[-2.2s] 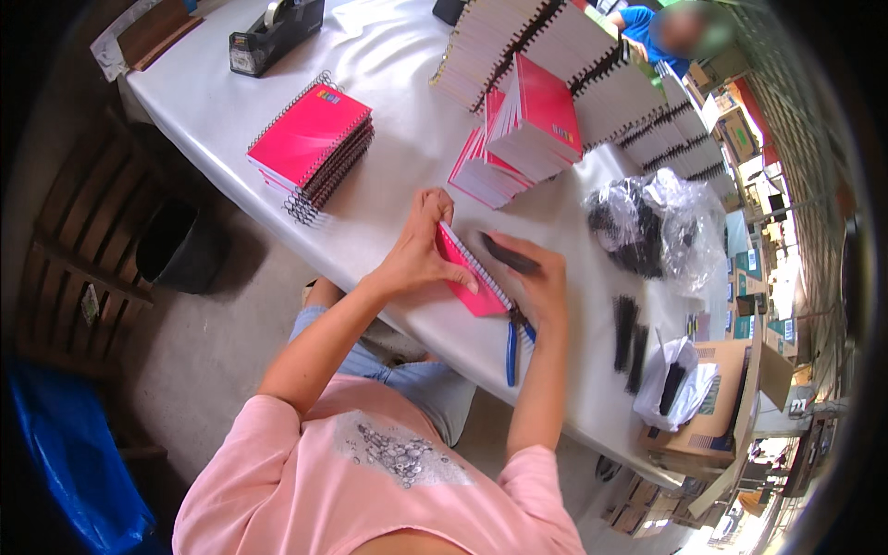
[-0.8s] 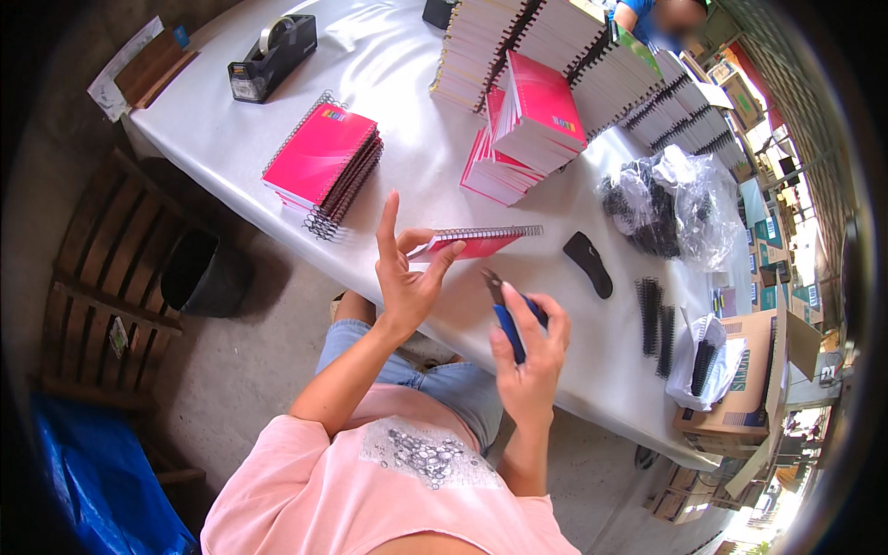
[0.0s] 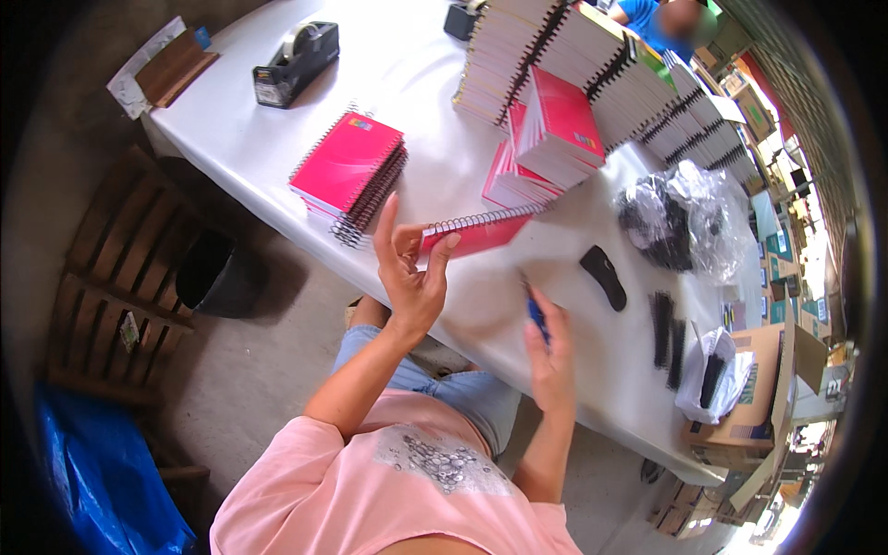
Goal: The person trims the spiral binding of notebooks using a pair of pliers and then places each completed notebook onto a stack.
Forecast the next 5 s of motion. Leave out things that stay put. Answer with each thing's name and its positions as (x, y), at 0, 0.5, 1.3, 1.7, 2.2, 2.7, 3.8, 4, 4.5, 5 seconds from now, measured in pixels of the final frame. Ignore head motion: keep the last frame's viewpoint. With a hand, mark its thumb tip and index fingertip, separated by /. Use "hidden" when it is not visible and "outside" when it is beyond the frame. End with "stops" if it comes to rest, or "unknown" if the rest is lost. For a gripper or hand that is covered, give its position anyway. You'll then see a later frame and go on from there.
pink spiral notebook: (475, 233) (445, 227) (360, 160) (348, 158) stops
pink spiral notebook: (565, 114) (565, 114) (565, 114) (565, 114) (597, 125) (484, 283) (486, 282) (485, 280) (485, 287) (489, 294)
blue-handled pliers: (534, 309) (582, 339) stops
black rubber pad: (604, 276) (604, 276) (604, 276) (604, 276) (604, 276) (604, 276) (604, 276) (604, 276) (604, 276) (533, 301)
black spiral coil: hidden hidden hidden hidden hidden (659, 314) (546, 316) (536, 320) (538, 346) (538, 345)
left hand: (454, 242)/(394, 201) (350, 222)/(327, 175) (297, 162)/(323, 148) (219, 205)/(211, 188) (519, 174)/(492, 125) (495, 301)/(487, 273) (520, 305)/(494, 276) (522, 309)/(495, 273) (513, 316)/(483, 273) (514, 313)/(479, 273)
right hand: (528, 327)/(535, 293) (488, 228)/(521, 185) (404, 111)/(391, 114) (591, 122)/(620, 123) (596, 167)/(618, 152) (651, 321)/(669, 311) (529, 318)/(531, 301) (526, 319)/(527, 295) (580, 293)/(583, 265) (542, 321)/(539, 297)

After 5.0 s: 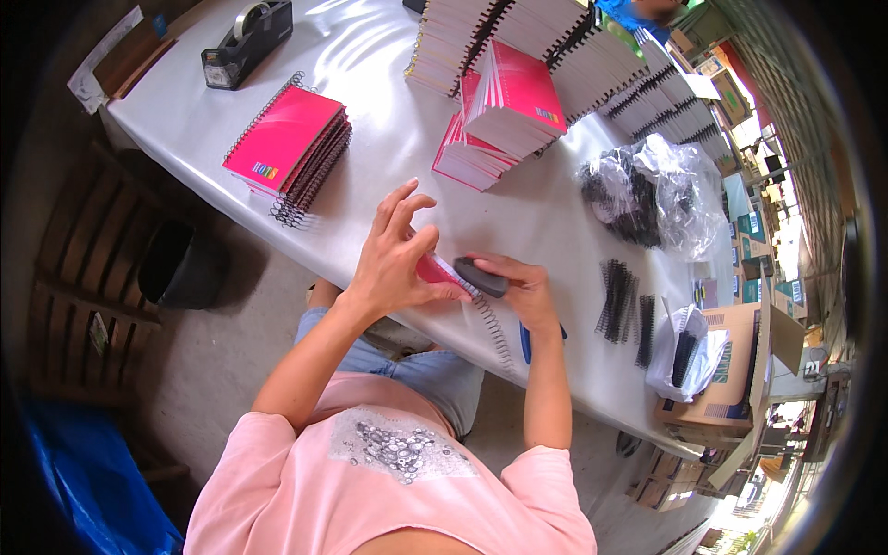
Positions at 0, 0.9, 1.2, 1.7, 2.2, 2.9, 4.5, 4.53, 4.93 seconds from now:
pink spiral notebook: (434, 271) (437, 265) (440, 264) (433, 259) (422, 232) (424, 211) (280, 138) stops
pink spiral notebook: (527, 86) (527, 86) (527, 86) (527, 86) (527, 86) (527, 86) (527, 86) (527, 86) (561, 86)
blue-handled pliers: (527, 337) (527, 337) (527, 337) (527, 337) (511, 303) (411, 297) (520, 297) stops
black rubber pad: (480, 276) (457, 238) (489, 227) (465, 220) (547, 238) stops
black spiral coil: (490, 322) (463, 275) (461, 273) (446, 255) (443, 223) (442, 208) (252, 116) (254, 113) (261, 116)
left hand: (462, 289)/(423, 249) (452, 281)/(409, 210) (449, 280)/(402, 206) (442, 261)/(399, 210) (415, 235)/(373, 181) (404, 233)/(363, 205) (265, 150)/(252, 134) (265, 150)/(252, 134) (277, 168)/(202, 123)
right hand: (494, 296)/(487, 271) (486, 255)/(464, 232) (473, 251)/(454, 226) (494, 237)/(476, 213) (502, 314)/(517, 285) (433, 300)/(418, 269) (569, 78)/(603, 71) (585, 85)/(619, 83) (568, 109)/(589, 104)

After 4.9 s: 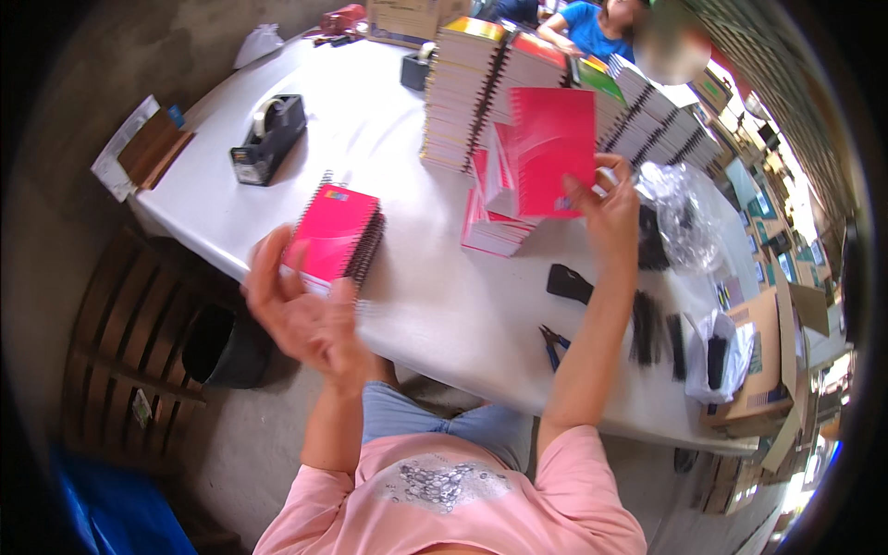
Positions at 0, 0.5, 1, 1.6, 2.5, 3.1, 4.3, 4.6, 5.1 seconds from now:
pink spiral notebook: (554, 153) (460, 320) (465, 327) (468, 322) (470, 319) (472, 319) (480, 328) (484, 325) (492, 319)
black rubber pad: (570, 284) (570, 284) (570, 284) (570, 284) (570, 284) (570, 284) (552, 343) (516, 312) (541, 305)
black spiral coil: hidden (638, 305) (633, 308) (538, 327) (524, 335) (532, 331) (529, 353) (526, 349) (518, 326)
left hand: (339, 275)/(266, 240) (472, 330)/(471, 317) (501, 336)/(470, 316) (502, 336)/(480, 317) (503, 342)/(476, 314) (510, 333)/(477, 314) (511, 347)/(478, 317) (507, 341)/(472, 314) (502, 335)/(472, 293)
right hand: (564, 172)/(581, 161) (635, 323)/(650, 308) (640, 307)/(639, 287) (530, 331)/(532, 316) (524, 345)/(515, 325) (525, 330)/(522, 315) (548, 346)/(542, 329) (525, 330)/(507, 317) (531, 310)/(514, 282)

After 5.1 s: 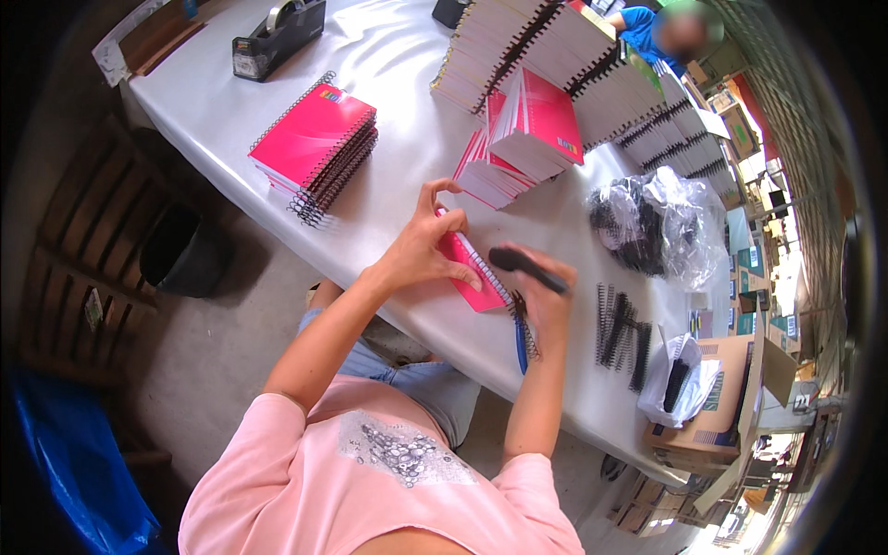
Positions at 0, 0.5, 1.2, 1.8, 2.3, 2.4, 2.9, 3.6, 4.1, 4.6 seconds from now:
pink spiral notebook: (472, 269) (468, 267) (472, 268) (456, 242) (459, 225) (464, 222) (448, 219) (316, 131) (329, 133) (313, 126)
blue-handled pliers: (530, 317) (530, 317) (530, 317) (497, 305) (468, 290) (463, 288) (510, 313) (522, 322) stops
black rubber pad: (526, 269) (488, 276) (549, 240) stops
black spiral coil: (497, 284) (486, 279) (491, 257) (475, 233) (476, 221) (481, 220) (466, 199) (293, 105) (310, 104) (291, 105)
left hand: (478, 289)/(458, 235) (473, 284)/(447, 208) (461, 242)/(445, 223) (442, 248)/(437, 220) (438, 245)/(396, 182) (440, 248)/(403, 181) (419, 218)/(370, 168) (261, 143)/(259, 124) (255, 134)/(289, 121) (159, 196)/(147, 171)
right hand: (513, 272)/(505, 237) (495, 268)/(477, 244) (562, 291)/(576, 264) (483, 320)/(502, 287) (457, 309)/(469, 273) (457, 309)/(468, 271) (497, 320)/(514, 296) (358, 101)/(368, 86) (393, 85)/(362, 93) (577, 131)/(581, 145)

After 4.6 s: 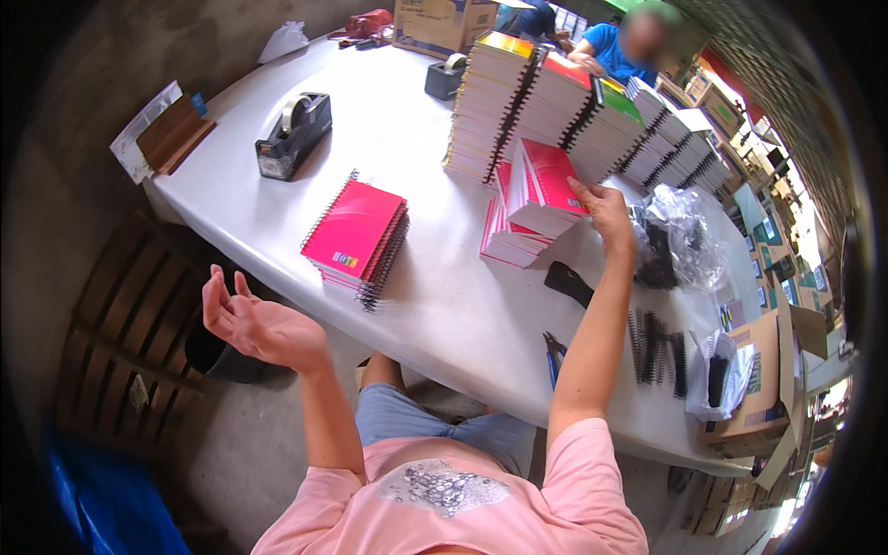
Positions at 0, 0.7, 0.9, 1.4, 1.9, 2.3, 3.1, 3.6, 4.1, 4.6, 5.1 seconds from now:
pink spiral notebook: (554, 178) (475, 327) (482, 326) (479, 327) (480, 329) (482, 323) (492, 334) (489, 335) (499, 332) (496, 326) (498, 320)
black rubber pad: (568, 283) (568, 283) (568, 283) (568, 283) (568, 283) (568, 283) (564, 279) (532, 343) (515, 313) (525, 299) (513, 282)
black spiral coil: hidden (627, 325) (633, 326) (588, 329) (541, 336) (535, 349) (552, 359) (558, 370) (527, 343) (506, 325) (507, 314)
left hand: (229, 303)/(211, 281) (482, 335)/(487, 324) (510, 351)/(494, 323) (510, 342)/(490, 323) (511, 340)/(488, 321) (520, 346)/(492, 316) (518, 349)/(490, 317) (513, 354)/(487, 324) (509, 346)/(482, 313) (507, 339)/(465, 278) (498, 320)/(463, 278)
right hand: (567, 182)/(574, 192) (622, 335)/(636, 323) (631, 331)/(640, 318) (579, 336)/(582, 311) (537, 336)/(533, 323) (528, 346)/(526, 321) (577, 293)/(577, 276) (537, 347)/(525, 334) (529, 330)/(513, 314) (525, 312)/(510, 287) (540, 288)/(523, 270)

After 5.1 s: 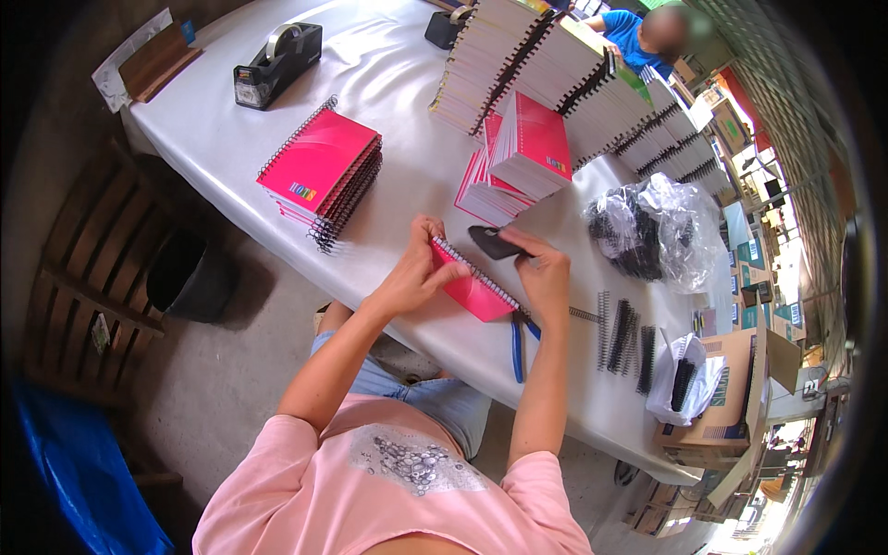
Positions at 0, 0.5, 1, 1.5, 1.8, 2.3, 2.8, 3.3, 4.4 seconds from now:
pink spiral notebook: (472, 282) (452, 258) (452, 255) (445, 242) (426, 222) (369, 132) (334, 160) (320, 153) (320, 153)
pink unbound notebook: (542, 136) (542, 136) (542, 136) (542, 136) (542, 136) (542, 136) (542, 136) (544, 141) (561, 132)
blue-handled pliers: (520, 334) (519, 331) (470, 308) (470, 319) (507, 332) stops
black spiral coil: (481, 277) (466, 250) (471, 249) (464, 231) (435, 189) (424, 158) (368, 183) (351, 172) (351, 172)
left hand: (471, 282)/(440, 231) (442, 260)/(389, 206) (443, 267)/(403, 231) (427, 260)/(372, 235) (371, 233)/(298, 187) (217, 148)/(225, 120) (294, 164)/(288, 153) (394, 224)/(314, 175) (524, 153)/(502, 93)
right hand: (521, 256)/(506, 233) (516, 349)/(535, 325) (466, 321)/(474, 287) (467, 335)/(470, 305) (480, 302)/(515, 261) (375, 98)/(401, 58) (366, 136)/(400, 98) (555, 154)/(568, 151) (556, 160)/(574, 144)

